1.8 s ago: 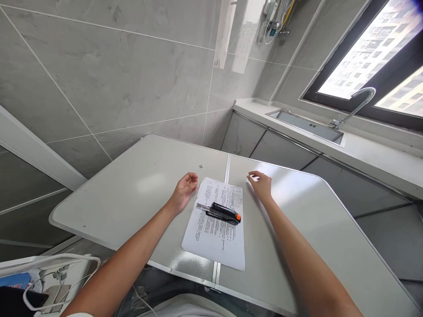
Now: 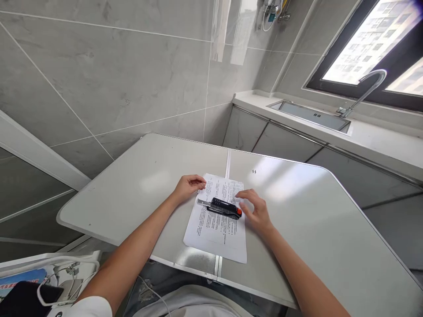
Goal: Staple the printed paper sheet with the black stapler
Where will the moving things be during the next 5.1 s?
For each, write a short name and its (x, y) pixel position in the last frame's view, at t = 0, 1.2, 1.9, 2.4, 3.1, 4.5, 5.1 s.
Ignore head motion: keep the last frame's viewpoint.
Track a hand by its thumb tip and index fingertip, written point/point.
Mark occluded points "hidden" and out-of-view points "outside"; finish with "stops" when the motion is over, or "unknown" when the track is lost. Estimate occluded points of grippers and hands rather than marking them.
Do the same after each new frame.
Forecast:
black stapler with orange button: (225, 208) (232, 201) (231, 207) (267, 193) (256, 197) (256, 194) (221, 198)
left hand: (206, 184)/(206, 182) (215, 198)/(218, 198) (219, 204)/(216, 200) (217, 207)/(222, 194) (216, 208)/(222, 196) (215, 209)/(221, 196) (199, 175)/(202, 180)
right hand: (239, 201)/(236, 197) (232, 205)/(230, 196) (230, 213)/(227, 204) (264, 196)/(264, 188) (257, 198)/(249, 189) (261, 200)/(249, 186) (229, 203)/(223, 195)

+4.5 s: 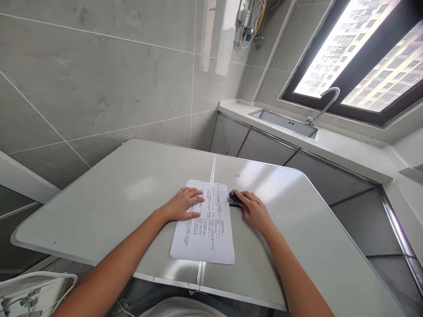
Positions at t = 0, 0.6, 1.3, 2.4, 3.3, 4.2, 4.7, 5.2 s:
black stapler with orange button: (238, 199) (206, 205) (240, 215) (237, 219) (193, 218) (181, 213) stops
printed white paper sheet: (204, 221) (203, 221) (244, 231) (239, 234) (194, 232) (174, 227) (174, 227) (177, 223)
small strip of staples: (238, 175) (238, 175) (238, 175) (238, 175) (238, 175) (221, 170) (188, 171) (187, 170)
left hand: (199, 216)/(205, 202) (183, 182)/(186, 187) (166, 171)/(162, 185) (159, 173)/(157, 181) (162, 173)/(159, 180) (168, 175)/(160, 185) (173, 178)/(168, 186) (176, 181)/(177, 183)
right hand: (244, 204)/(232, 192) (212, 210)/(207, 201) (250, 213)/(247, 206) (238, 207)/(232, 197) (194, 203)/(188, 195) (222, 173)/(219, 170) (195, 170)/(192, 166) (199, 194)/(202, 195)

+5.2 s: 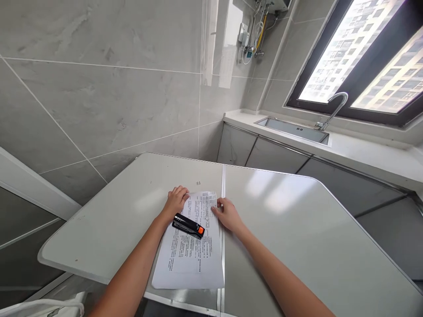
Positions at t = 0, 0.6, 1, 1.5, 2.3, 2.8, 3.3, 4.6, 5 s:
black stapler with orange button: (188, 226) (188, 226) (188, 226) (210, 225) (212, 223) (213, 221) (221, 217) (222, 230) (224, 231)
printed white paper sheet: (192, 239) (206, 238) (219, 240) stops
left hand: (188, 194)/(189, 195) (191, 194)/(192, 195) (199, 208)/(204, 211) (204, 234)/(206, 217) (205, 231)/(202, 221) (205, 231)/(202, 221) (189, 188)/(199, 192) (194, 195)/(194, 199) (205, 205)/(206, 202)
right hand: (213, 207)/(215, 208) (231, 222)/(222, 216) (243, 223)/(234, 220) (217, 232)/(215, 224) (231, 223)/(229, 228) (233, 223)/(235, 234) (225, 221)/(218, 212) (227, 237)/(222, 227) (220, 220)/(217, 212)

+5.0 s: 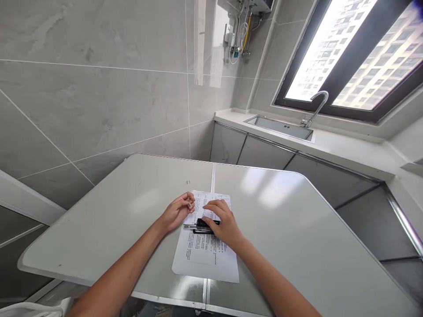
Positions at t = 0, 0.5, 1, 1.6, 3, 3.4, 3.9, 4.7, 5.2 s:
black stapler with orange button: (208, 226) (208, 226) (208, 226) (208, 226) (209, 222) (218, 215) (217, 217) (215, 227) (249, 202)
small strip of staples: hidden hidden (197, 202) (245, 189) stops
left hand: (191, 203)/(192, 200) (196, 208)/(193, 203) (197, 205)/(194, 205) (190, 187)/(192, 184) (191, 200)/(195, 200) (194, 204)/(196, 197) (202, 215)/(206, 211) (204, 227)/(202, 221) (205, 226)/(210, 211)
right hand: (205, 216)/(202, 209) (196, 213)/(191, 208) (202, 206)/(193, 206) (248, 186)/(246, 187) (207, 226)/(205, 216) (216, 218)/(215, 209) (216, 219)/(213, 212) (211, 232)/(209, 222) (244, 205)/(246, 197)

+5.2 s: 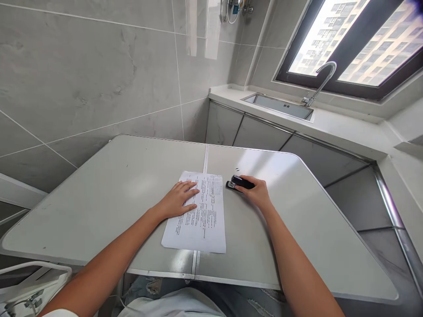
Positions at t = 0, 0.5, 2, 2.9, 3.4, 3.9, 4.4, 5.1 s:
black stapler with orange button: (241, 183) (233, 189) (227, 188) (195, 196) (233, 200) stops
printed white paper sheet: (197, 211) (197, 211) (197, 211) (197, 211) (235, 216) stops
left hand: (196, 207)/(201, 192) (195, 205)/(199, 191) (194, 205)/(197, 192) (173, 176)/(176, 179) (173, 173)/(178, 175) (170, 173)/(171, 172) (168, 173)/(164, 173) (169, 176)/(162, 176)
right hand: (236, 186)/(238, 179) (229, 190)/(224, 181) (229, 190)/(217, 187) (197, 201)/(195, 196) (235, 205)/(234, 198) (256, 179)/(257, 185) stops

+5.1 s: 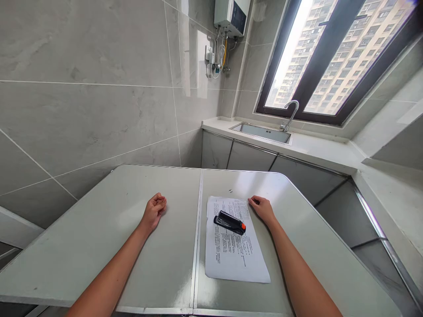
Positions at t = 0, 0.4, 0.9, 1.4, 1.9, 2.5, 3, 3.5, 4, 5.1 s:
black stapler with orange button: (230, 223) (230, 223) (230, 223) (220, 234) (229, 248) (222, 257) (202, 237) (168, 229) stops
printed white paper sheet: (234, 238) (234, 238) (234, 238) (221, 251) (231, 267) (226, 275) (203, 253) (166, 246) (170, 246) (170, 246)
small strip of staples: (230, 190) (230, 190) (230, 190) (230, 190) (230, 190) (230, 190) (230, 190) (230, 190) (226, 192) (176, 190)
left hand: (168, 202)/(161, 202) (168, 201)/(158, 204) (166, 199)/(161, 200) (168, 200)/(162, 201) (175, 204)/(174, 205) (195, 223)/(200, 212) (182, 205)/(183, 202) (156, 193)/(157, 192) (162, 196)/(163, 195) (161, 198)/(163, 195)
right hand: (249, 199)/(251, 205) (249, 199)/(251, 205) (235, 202)/(231, 202) (216, 223)/(204, 215) (223, 237)/(210, 233) (214, 244)/(200, 239) (195, 226)/(186, 222) (166, 220)/(158, 217) (229, 196)/(224, 193) (205, 188)/(201, 189)

